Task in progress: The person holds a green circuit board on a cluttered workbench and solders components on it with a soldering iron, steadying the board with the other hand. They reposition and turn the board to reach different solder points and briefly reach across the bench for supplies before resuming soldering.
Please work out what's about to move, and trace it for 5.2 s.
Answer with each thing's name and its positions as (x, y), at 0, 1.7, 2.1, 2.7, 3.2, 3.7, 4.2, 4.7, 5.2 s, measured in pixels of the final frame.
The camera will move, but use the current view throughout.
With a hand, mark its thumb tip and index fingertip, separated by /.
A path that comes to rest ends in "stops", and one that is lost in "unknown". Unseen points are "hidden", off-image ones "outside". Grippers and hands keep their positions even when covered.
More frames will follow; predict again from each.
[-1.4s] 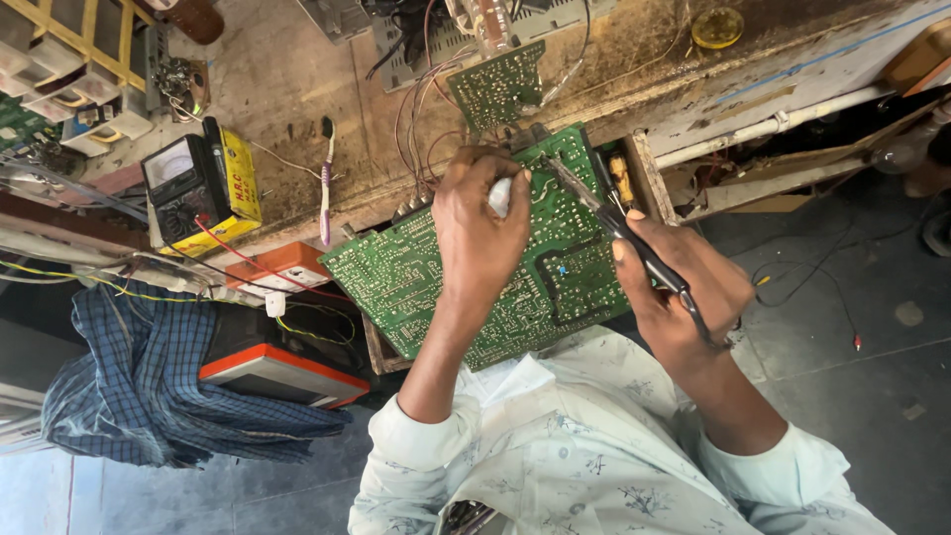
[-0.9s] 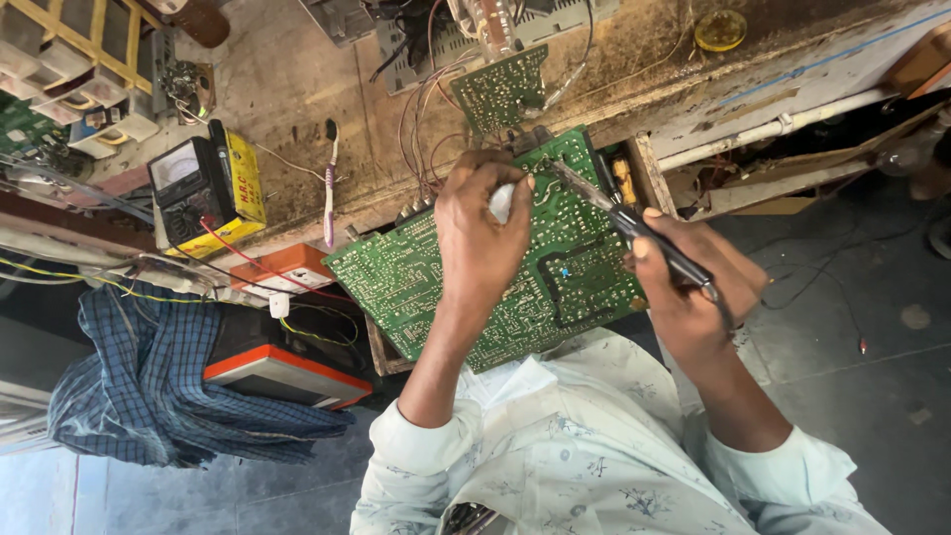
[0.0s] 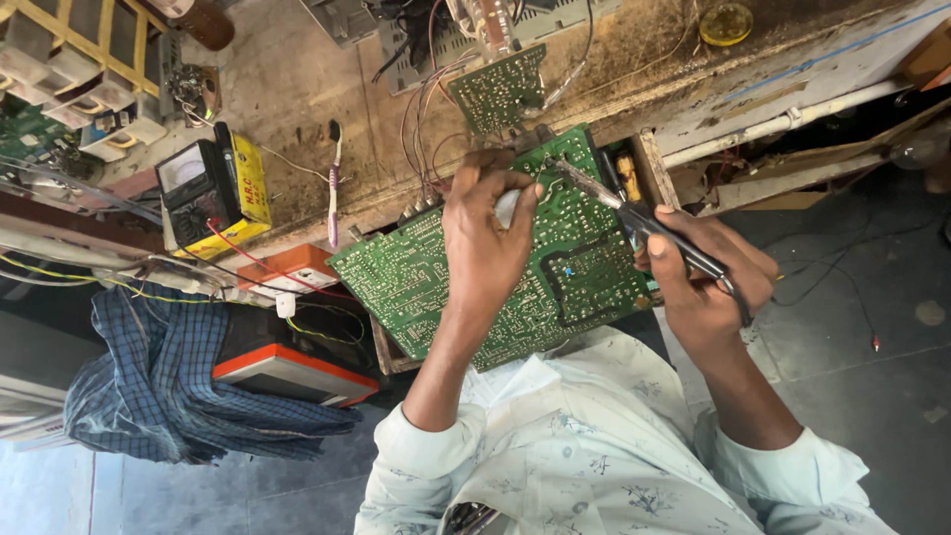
black-handled soldering iron: (640, 221) hidden (585, 245) (711, 260) (699, 243) (664, 227) (658, 224) (649, 229) (633, 233)
small white plastic bottle: (508, 207) (345, 474) (394, 439) (439, 312) (528, 196) stops
left hand: (532, 190)/(525, 183) (344, 450)/(348, 447) (394, 420)/(392, 428) (458, 302)/(449, 297) (552, 176)/(542, 168) (549, 169)/(539, 165) stops

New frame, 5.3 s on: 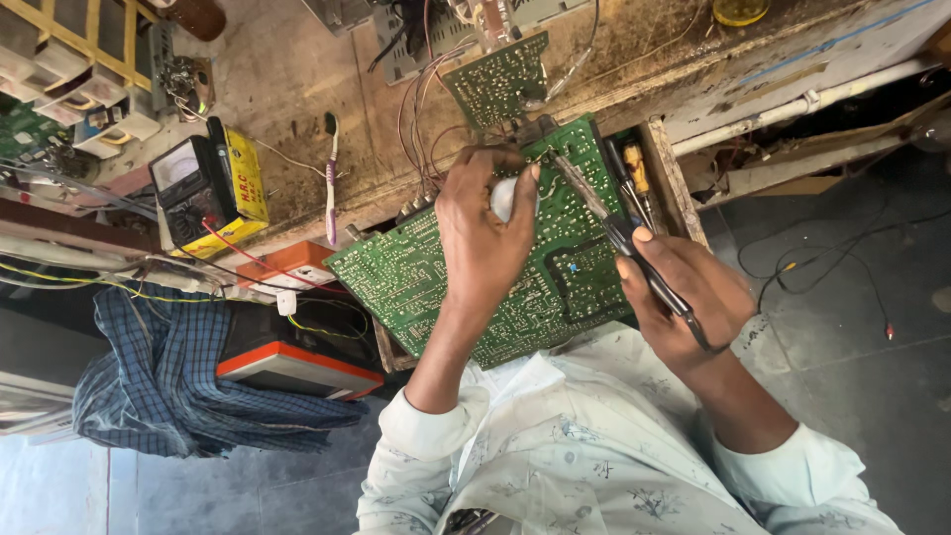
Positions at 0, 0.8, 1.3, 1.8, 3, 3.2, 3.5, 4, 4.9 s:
black-handled soldering iron: (621, 233) (645, 217) (645, 218) (675, 242) (608, 249) (608, 249) (597, 251) stops
small white plastic bottle: (504, 198) (510, 204) (516, 207) (469, 205) (347, 163) stops
left hand: (530, 170)/(516, 166) (537, 180)/(517, 170) (546, 184)/(517, 171) (492, 187)/(465, 165) (462, 176)/(460, 166) (486, 175)/(486, 159) (490, 176)/(494, 158) (483, 179)/(490, 159) (482, 185)/(486, 176)
right hand: (622, 257)/(640, 232) (661, 232)/(670, 207) (662, 233)/(671, 209) (695, 270)/(704, 238) (610, 285)/(610, 267) (608, 284)/(609, 267) (598, 284)/(595, 269) (597, 281)/(585, 264) (593, 283)/(581, 265)

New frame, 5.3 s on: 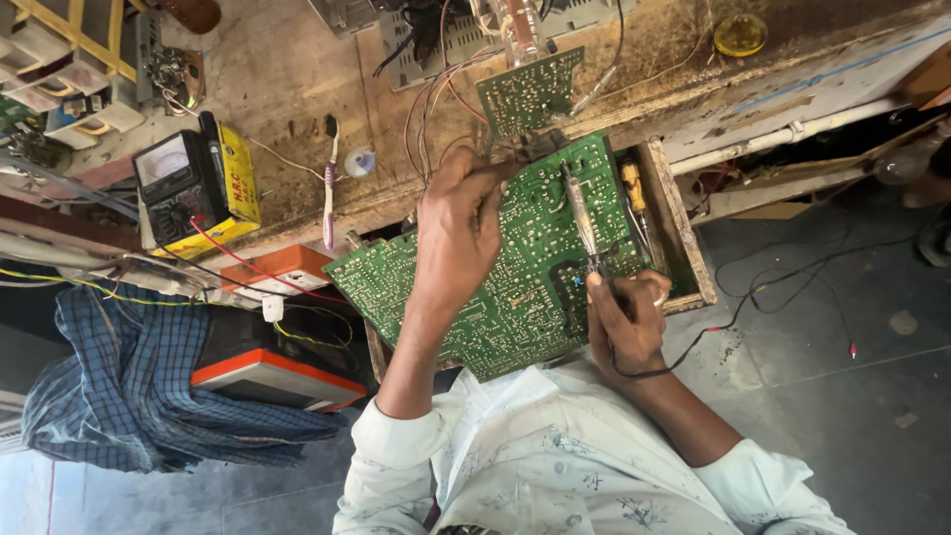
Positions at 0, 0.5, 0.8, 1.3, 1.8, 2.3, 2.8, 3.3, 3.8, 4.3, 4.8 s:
black-handled soldering iron: (596, 265) (594, 261) (596, 262) (612, 265) (689, 143) (654, 127) (655, 132) (660, 134) (664, 139) (666, 130) (655, 129)
left hand: (494, 194)/(507, 176) (494, 191)/(509, 168) (494, 193)/(508, 171) (495, 177)/(511, 164) (550, 136)/(535, 107) (583, 127)/(587, 143) (581, 145)/(591, 148) (584, 143)/(601, 145) (591, 146)/(604, 133) (588, 146)/(586, 134) (588, 142)/(586, 129)
right hand: (596, 296)/(589, 277) (593, 294)/(588, 275) (595, 288)/(590, 273) (613, 296)/(608, 284) (633, 194)/(684, 150) (549, 204)/(642, 140) (541, 200)/(638, 143) (543, 196)/(639, 144) (543, 198)/(642, 150) (555, 202)/(645, 147) (593, 204)/(649, 150)

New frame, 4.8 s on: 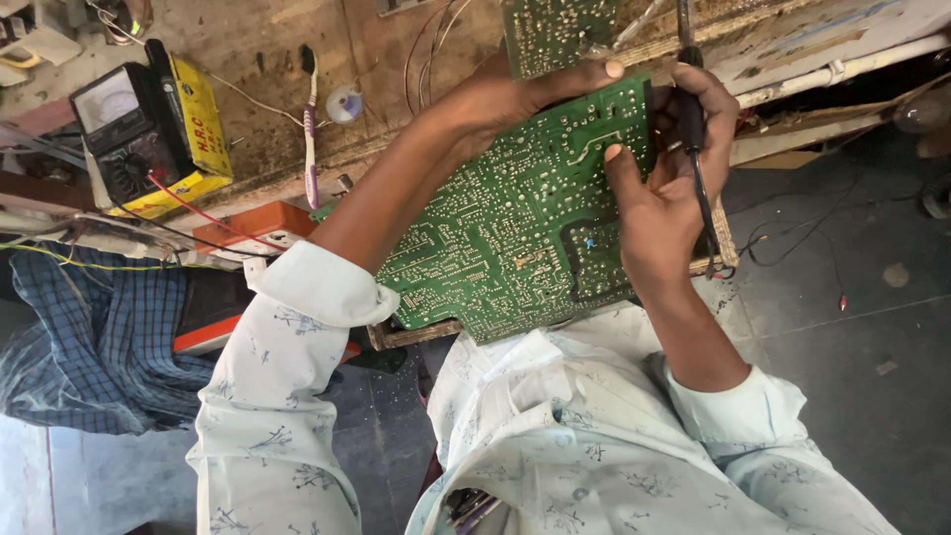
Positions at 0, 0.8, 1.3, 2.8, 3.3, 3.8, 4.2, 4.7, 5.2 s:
black-handled soldering iron: (689, 62) (672, 57) (779, 131) (618, 260) (618, 259) (604, 255) (605, 254) (619, 255) (623, 253)
left hand: (611, 78)/(604, 63) (597, 83)/(596, 70) (599, 86)/(580, 63) (592, 82)/(579, 71) (595, 92)/(569, 51) (587, 84)/(573, 64) (586, 83)/(571, 62) (584, 86)/(567, 75) (582, 88)/(564, 71)
right hand: (610, 153)/(682, 88) (602, 153)/(663, 86) (740, 210)/(777, 159) (615, 283)/(633, 260) (615, 282)/(631, 258) (602, 277)/(618, 259) (603, 274)/(617, 255) (614, 283)/(634, 256) (626, 281)/(650, 253)

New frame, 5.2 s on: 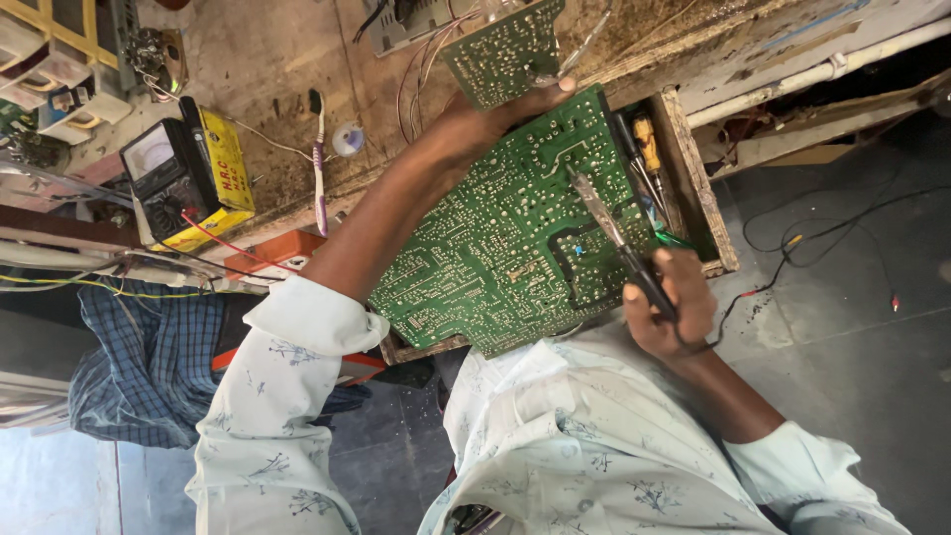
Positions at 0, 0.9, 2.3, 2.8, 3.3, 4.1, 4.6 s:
black-handled soldering iron: (629, 257) (669, 231) (679, 219) (656, 253) (613, 252) (644, 236) (637, 236)
left hand: (568, 100)/(556, 84) (568, 98)/(557, 91) (569, 102)/(554, 83) (565, 99)/(561, 80) (575, 88)/(571, 59) (579, 90)/(571, 49) (580, 90)/(572, 47)
right hand: (633, 285)/(655, 256) (678, 263)/(697, 236) (711, 251)/(706, 213) (676, 291)/(687, 252) (617, 289)/(619, 271) (670, 269)/(671, 234) (660, 274)/(665, 233)

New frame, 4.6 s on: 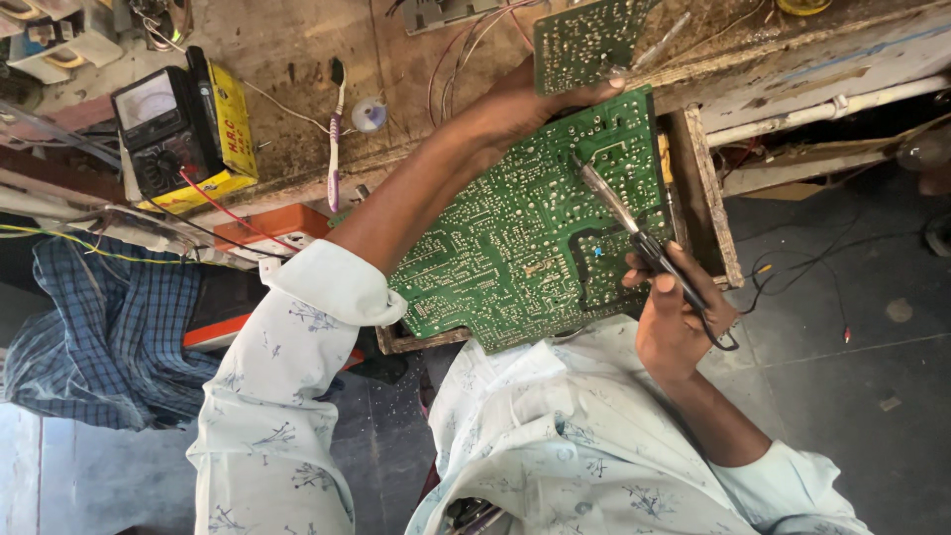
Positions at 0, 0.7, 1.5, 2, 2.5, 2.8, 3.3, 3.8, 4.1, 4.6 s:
black-handled soldering iron: (648, 247) (677, 250) (694, 92) (699, 98) (697, 98) (679, 97) (664, 92) stops
left hand: (616, 97)/(601, 56) (610, 100)/(609, 74) (621, 99)/(628, 94) (621, 105)/(634, 99) (623, 104)/(637, 100) (612, 103)/(612, 101) (602, 103)/(597, 78) (600, 99)/(594, 76) (598, 100)/(596, 83) (597, 101)/(596, 93)
right hand: (667, 285)/(674, 247) (700, 292)/(711, 258) (572, 158)/(659, 112) (570, 165)/(656, 123) (582, 169)/(660, 126) (627, 164)/(656, 121) (608, 164)/(647, 117) stops

